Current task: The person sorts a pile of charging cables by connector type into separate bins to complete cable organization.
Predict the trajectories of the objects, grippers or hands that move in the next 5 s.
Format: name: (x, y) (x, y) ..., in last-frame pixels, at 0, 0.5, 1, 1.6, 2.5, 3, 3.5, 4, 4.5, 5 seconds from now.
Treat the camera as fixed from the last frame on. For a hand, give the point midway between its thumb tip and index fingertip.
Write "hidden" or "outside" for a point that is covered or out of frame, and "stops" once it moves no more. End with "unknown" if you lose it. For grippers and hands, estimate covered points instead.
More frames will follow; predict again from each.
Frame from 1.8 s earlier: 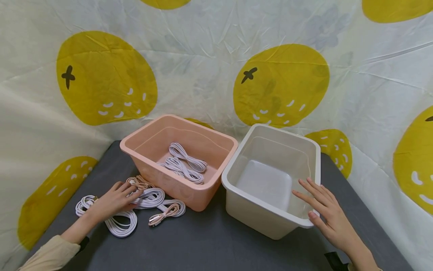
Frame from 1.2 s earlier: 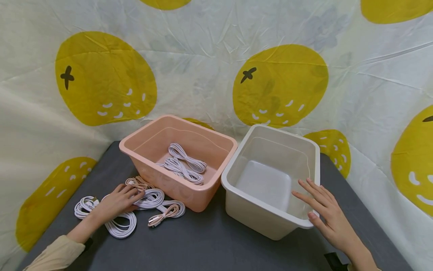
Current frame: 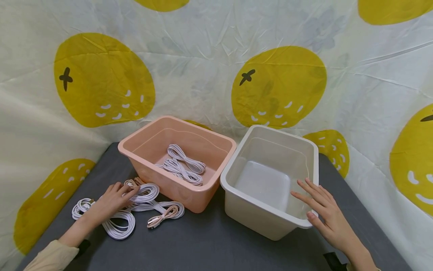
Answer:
coiled white cable: (128, 197) (123, 195) (128, 190) (129, 177) (117, 167) (129, 159) (146, 146) (160, 137) (170, 137) (188, 164)
coiled white cable: (104, 218) (107, 216) (113, 214) (121, 212) stops
left hand: (139, 196) (137, 193) (138, 189) (134, 182) (124, 175) (139, 163) (156, 149) (169, 141) (180, 141) (182, 140)

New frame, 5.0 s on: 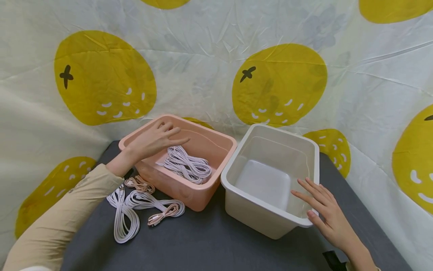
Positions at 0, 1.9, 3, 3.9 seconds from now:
left hand: (182, 138) (138, 169) (125, 217) (132, 224)

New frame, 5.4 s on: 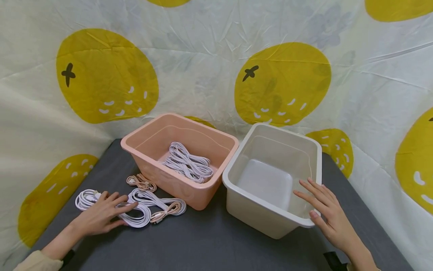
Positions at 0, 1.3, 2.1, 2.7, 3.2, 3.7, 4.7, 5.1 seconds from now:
coiled white cable: (113, 208) (103, 183) (122, 157) (146, 141) (162, 134) (175, 135) (184, 160) (184, 160)
left hand: (137, 216) (129, 187) (147, 162) (170, 147) (184, 141) (194, 142) (188, 144) (182, 147)

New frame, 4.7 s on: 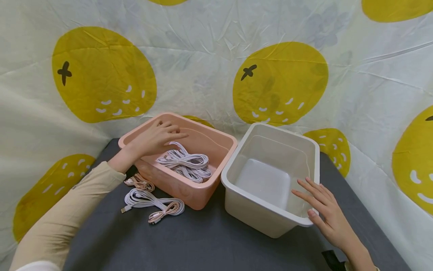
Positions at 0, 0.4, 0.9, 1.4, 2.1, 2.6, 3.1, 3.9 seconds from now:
left hand: (187, 143) (180, 146) (167, 156) (150, 168) (150, 186) (156, 198) (162, 204) (164, 205)

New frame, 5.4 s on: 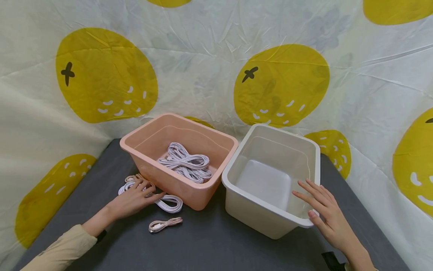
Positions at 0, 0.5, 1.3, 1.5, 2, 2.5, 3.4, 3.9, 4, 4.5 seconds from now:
coiled white cable: (150, 196) (147, 194) (139, 183) (136, 180) (125, 169) (139, 153) (164, 139) (176, 138) (177, 140) (185, 160)
small coiled pink cable: (166, 224) (166, 236) stops
left hand: (163, 198) (157, 196) (146, 187) (142, 185) (134, 172) (145, 153) (169, 138) (183, 137) (185, 138) (188, 140)

